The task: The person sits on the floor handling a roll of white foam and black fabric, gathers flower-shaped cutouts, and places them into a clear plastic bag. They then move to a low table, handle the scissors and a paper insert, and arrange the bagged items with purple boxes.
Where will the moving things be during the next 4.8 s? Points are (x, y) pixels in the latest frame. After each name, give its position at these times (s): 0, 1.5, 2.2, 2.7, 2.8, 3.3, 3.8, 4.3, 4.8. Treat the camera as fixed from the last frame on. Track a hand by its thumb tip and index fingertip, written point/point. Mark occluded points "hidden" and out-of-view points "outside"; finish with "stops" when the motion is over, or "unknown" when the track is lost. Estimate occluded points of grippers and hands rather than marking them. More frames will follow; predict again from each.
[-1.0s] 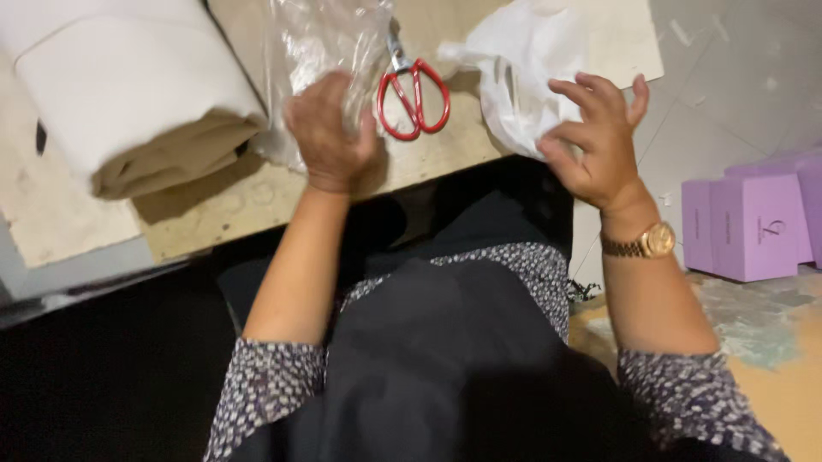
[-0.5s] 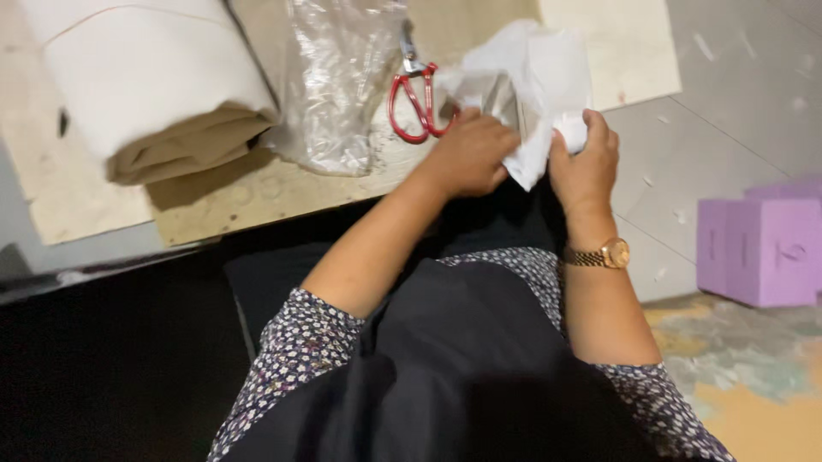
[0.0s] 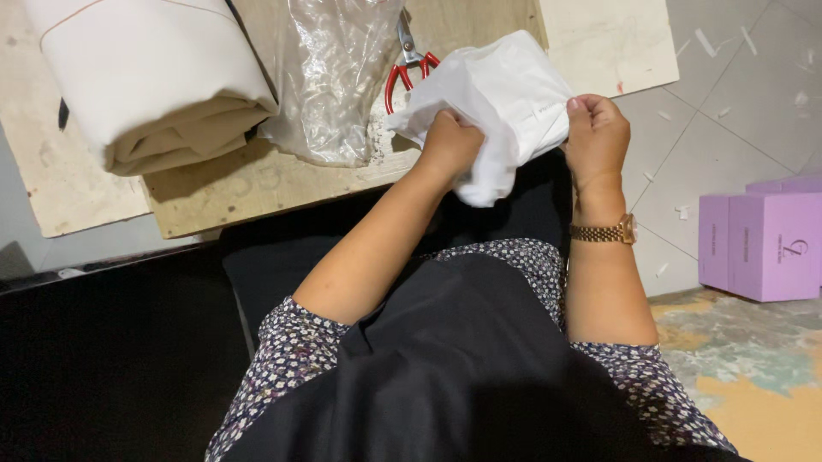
white plastic bag: (498, 105) (529, 73) (520, 46) stops
clear plastic bag: (329, 77) (323, 101) (304, 100) (280, 91) (280, 91) (280, 91) (280, 91) (280, 91) (322, 75)
roll of white foam: (157, 77) (157, 77) (157, 77) (157, 77) (157, 77) (157, 77) (195, 73) (145, 120) (134, 121)
left hand: (483, 128)/(481, 120) (405, 145)/(387, 111) (351, 159)/(324, 137) (197, 187)/(191, 186) (201, 187)/(204, 185) (216, 209)/(209, 207) (168, 119)/(93, 73) (75, 144)/(3, 105) (365, 153)/(336, 107)
right hand: (568, 102)/(565, 104) (508, 122)/(529, 89) (478, 169)/(480, 167) (522, 118)/(513, 119) (517, 123)/(514, 125) (516, 153)/(517, 151) (537, 127)/(540, 163) (509, 151)/(521, 163) (408, 112)/(412, 90)

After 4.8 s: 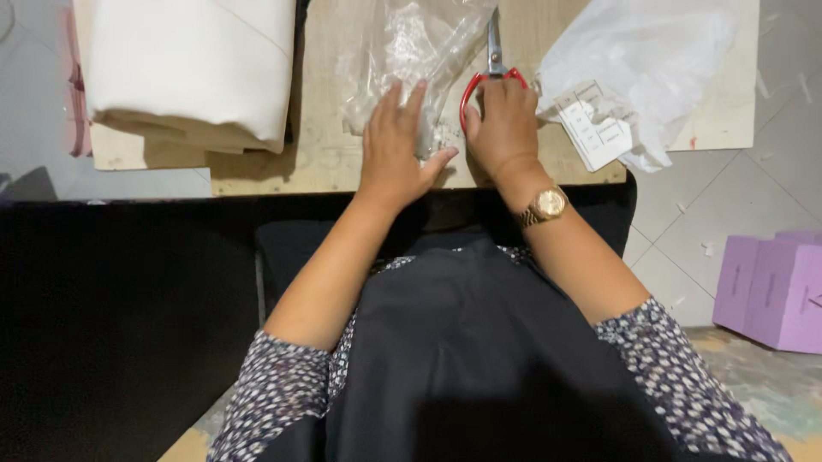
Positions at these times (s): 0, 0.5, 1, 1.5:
white plastic bag: (642, 67) (642, 67) (617, 80) (607, 79)
printed paper inserts: (595, 127) (613, 105) (591, 131) (587, 133)
clear plastic bag: (411, 58) (397, 38) (376, 61) (376, 61)
red-handled scissors: (496, 71) (482, 107) stops
left hand: (421, 146)/(404, 94) (356, 108)/(358, 76) (463, 159)/(464, 127) (469, 167)/(469, 134)
right hand: (471, 112)/(481, 90) (545, 143)/(561, 126) (563, 157)/(601, 108) (559, 171)/(626, 108)

